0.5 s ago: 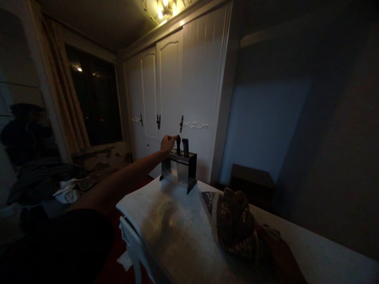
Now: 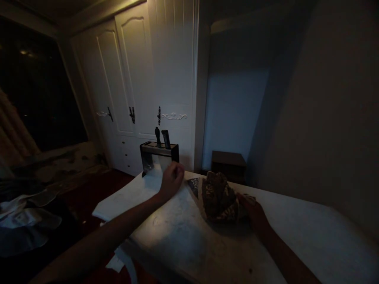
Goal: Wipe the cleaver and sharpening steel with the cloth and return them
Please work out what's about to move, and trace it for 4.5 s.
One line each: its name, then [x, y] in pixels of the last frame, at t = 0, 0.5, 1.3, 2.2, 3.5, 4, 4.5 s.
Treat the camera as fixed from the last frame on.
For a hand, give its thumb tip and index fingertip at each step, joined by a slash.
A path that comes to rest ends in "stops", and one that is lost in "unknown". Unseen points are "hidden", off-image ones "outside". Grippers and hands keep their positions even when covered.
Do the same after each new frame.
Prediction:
black-handled sharpening steel: [158, 137] [158, 137] [158, 137] [158, 137] [158, 137] [158, 137] [182, 139]
brown patterned cloth: [218, 198] [222, 197] [233, 210] outside [376, 274] stops
black and steel knife rack: [159, 159] [159, 159] [159, 159] [159, 159] [159, 159] [162, 160] [182, 162]
left hand: [182, 170]/[184, 171] [218, 198]/[213, 181] [218, 199]/[221, 188] [218, 198]/[218, 197] [141, 162]/[138, 159] [145, 162]/[146, 160] [162, 165]/[165, 163]
right hand: [238, 194]/[236, 196] [241, 193]/[239, 194] [233, 213]/[233, 193] outside [172, 176]/[176, 161] [169, 173]/[175, 157] unknown

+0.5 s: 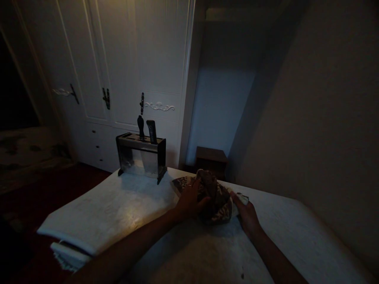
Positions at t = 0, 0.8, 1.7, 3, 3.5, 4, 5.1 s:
black-handled sharpening steel: [141, 129] [141, 129] [141, 129] [141, 129] [141, 129] [170, 133] [277, 150]
brown patterned cloth: [208, 196] [219, 210] [340, 261] [332, 259] stops
black and steel knife rack: [141, 156] [141, 156] [141, 156] [141, 156] [143, 157] [168, 159] [266, 179]
left hand: [207, 199]/[201, 180] [209, 202]/[210, 189] [208, 200]/[207, 198] [115, 159]/[111, 154] [120, 159]/[123, 156] [144, 163]/[147, 160] [242, 190]/[240, 181]
right hand: [231, 193]/[227, 194] [222, 214]/[222, 193] [372, 266]/[354, 243] [156, 176]/[161, 158] [153, 172]/[161, 154] unknown

